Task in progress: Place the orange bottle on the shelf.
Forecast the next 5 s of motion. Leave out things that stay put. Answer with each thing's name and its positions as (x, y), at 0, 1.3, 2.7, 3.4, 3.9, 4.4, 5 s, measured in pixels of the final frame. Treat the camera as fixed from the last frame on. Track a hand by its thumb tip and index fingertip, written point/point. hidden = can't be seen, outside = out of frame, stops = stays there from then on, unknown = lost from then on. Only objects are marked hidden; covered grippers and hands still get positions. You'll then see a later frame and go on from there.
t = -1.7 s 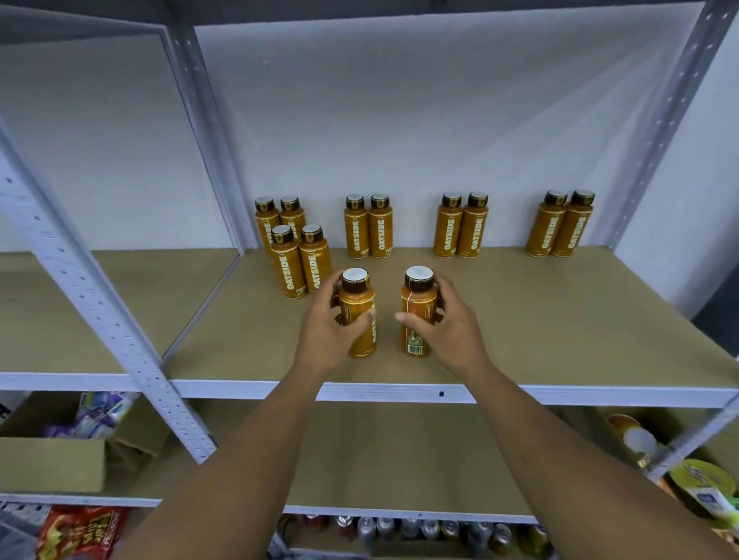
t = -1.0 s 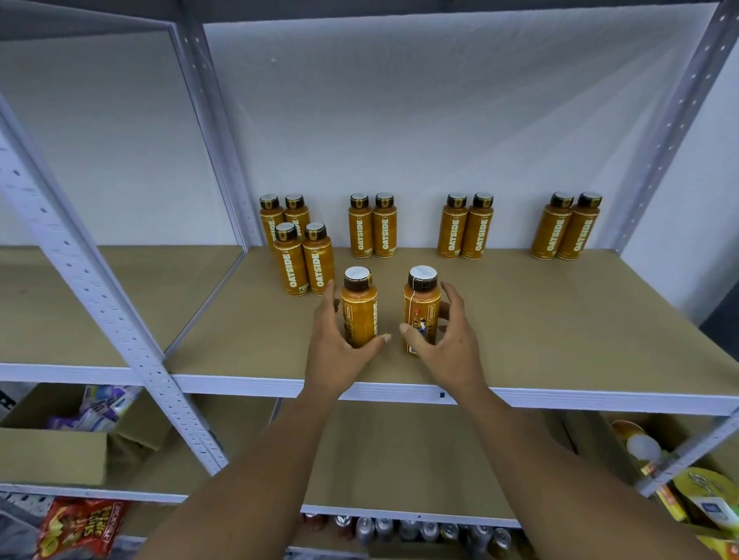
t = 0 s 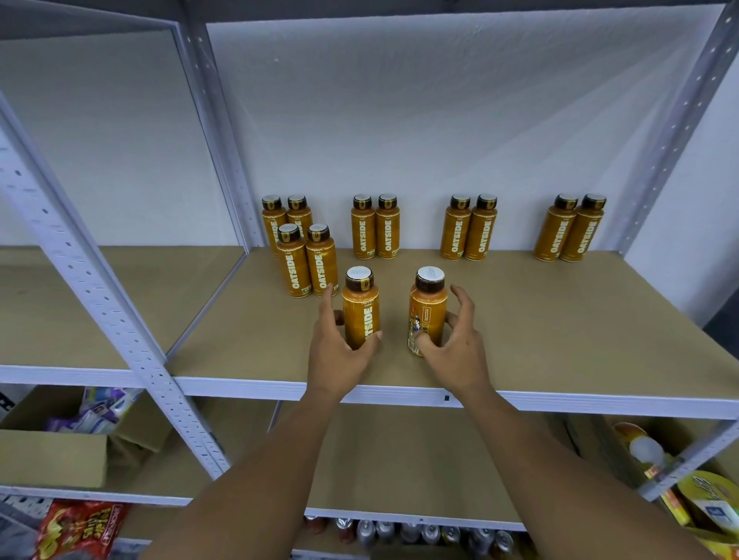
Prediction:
orange Oatside bottle: (361, 309) (363, 308) (376, 309) (376, 311) (376, 312) (390, 295) (398, 263)
orange Oatside bottle: (427, 311) (423, 307) (413, 309) (413, 309) (412, 311) (423, 294) (426, 263)
left hand: (380, 332)/(327, 284) (377, 333)/(332, 287) (391, 340)/(348, 287) (382, 320)/(347, 258) (380, 314)/(374, 257) (392, 295)/(387, 243) (399, 262)/(396, 219)
right hand: (415, 332)/(453, 286) (408, 329)/(448, 288) (398, 336)/(428, 295) (407, 316)/(440, 270) (406, 311)/(420, 259) (420, 294)/(433, 247) (424, 262)/(436, 224)

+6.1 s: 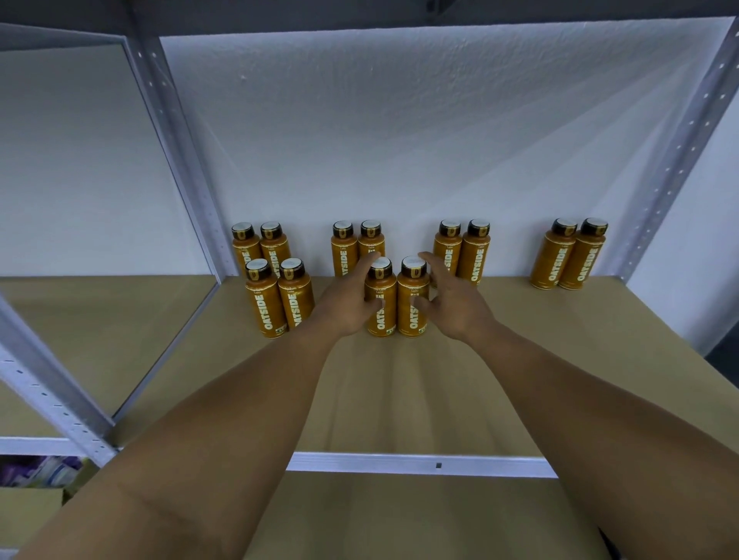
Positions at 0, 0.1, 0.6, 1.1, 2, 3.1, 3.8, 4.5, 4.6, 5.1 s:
left hand: (383, 300)/(376, 250) (386, 305)/(371, 246) (399, 408)/(389, 378) outside outside outside outside outside outside outside
right hand: (412, 298)/(424, 250) (409, 305)/(429, 249) (436, 402)/(447, 384) outside outside outside outside outside outside outside

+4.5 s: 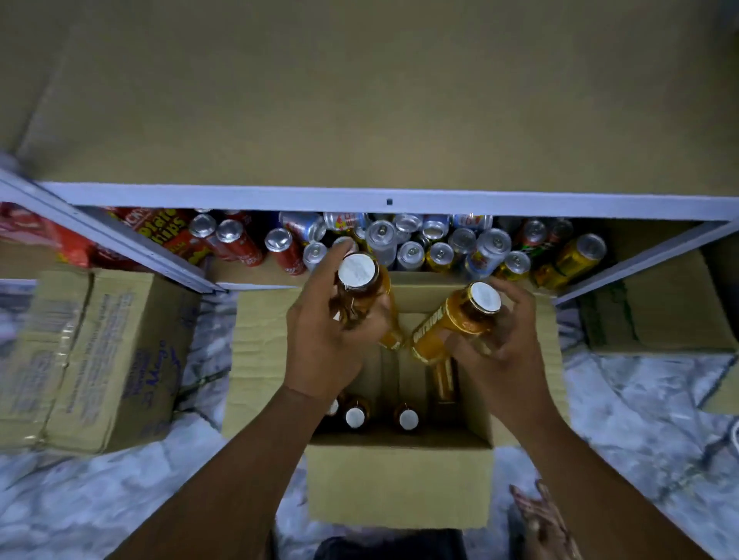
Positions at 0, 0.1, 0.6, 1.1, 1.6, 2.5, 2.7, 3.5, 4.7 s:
orange Oatside bottle: (361, 291) (347, 265) hidden hidden hidden hidden hidden hidden hidden
orange Oatside bottle: (455, 322) (470, 308) hidden hidden hidden hidden hidden hidden hidden
left hand: (383, 301)/(352, 247) (373, 272)/(331, 205) unknown
right hand: (444, 340)/(482, 288) (447, 329)/(501, 255) unknown

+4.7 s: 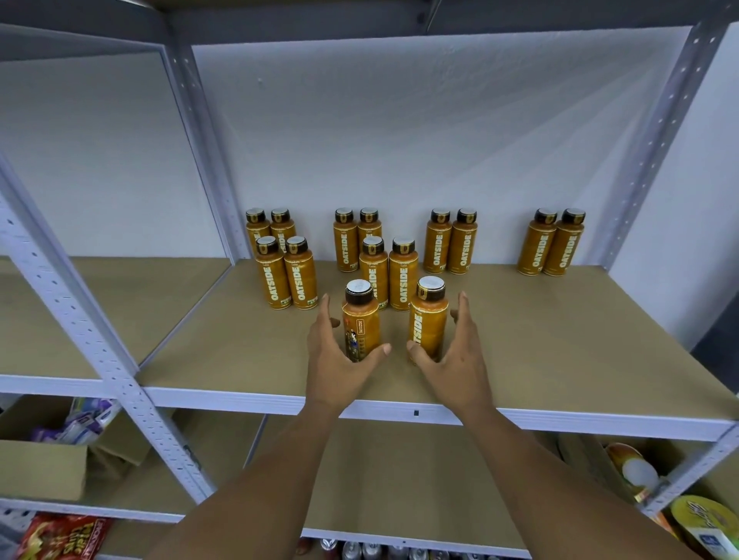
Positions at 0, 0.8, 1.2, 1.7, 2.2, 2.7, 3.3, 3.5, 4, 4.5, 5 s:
orange Oatside bottle: (361, 322) (359, 318) (375, 323) (377, 324) (375, 324) (377, 324) (376, 325) (377, 325) (398, 328) (477, 299) (483, 282)
orange Oatside bottle: (428, 320) (429, 317) (417, 322) (413, 324) (413, 323) (413, 323) (413, 324) (413, 324) (434, 328) (510, 301) (514, 283)
left hand: (387, 344)/(323, 296) (381, 345)/(327, 295) (388, 356)/(347, 297) (391, 355)/(350, 298) (391, 356)/(352, 300) (390, 356)/(354, 301) (391, 327)/(358, 262) (387, 328)/(376, 275) (411, 327)/(401, 277) (492, 296)/(483, 248) (498, 278)/(488, 235)
right hand: (407, 341)/(465, 291) (409, 342)/(461, 296) (403, 346)/(448, 296) (401, 349)/(443, 298) (401, 350)/(442, 300) (400, 351)/(441, 301) (404, 319)/(433, 257) (406, 325)/(416, 273) (433, 323)/(441, 274) (513, 295)/(522, 255) (518, 277)/(527, 241)

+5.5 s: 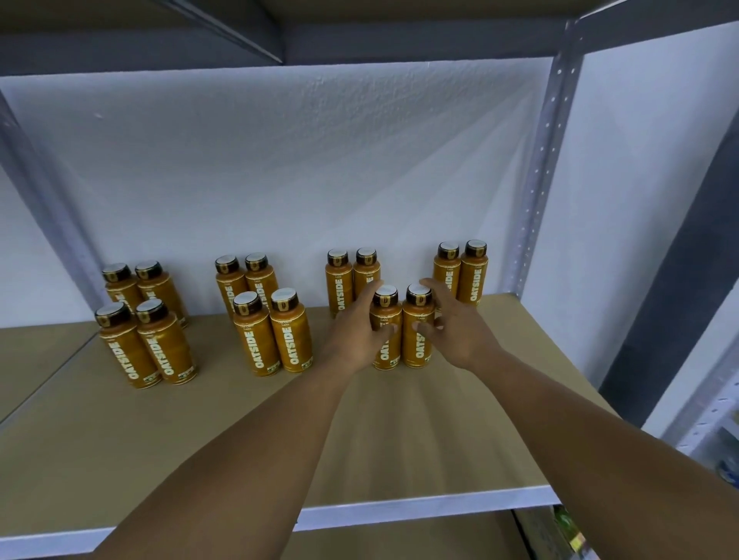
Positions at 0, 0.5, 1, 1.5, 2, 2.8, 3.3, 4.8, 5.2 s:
left hand: (395, 325)/(378, 277) (395, 323)/(376, 274) (400, 333)/(365, 271) (381, 446)/(367, 425) outside outside outside outside outside
right hand: (415, 322)/(422, 280) (414, 320)/(421, 276) (411, 325)/(432, 268) (413, 435)/(420, 420) outside outside outside outside outside

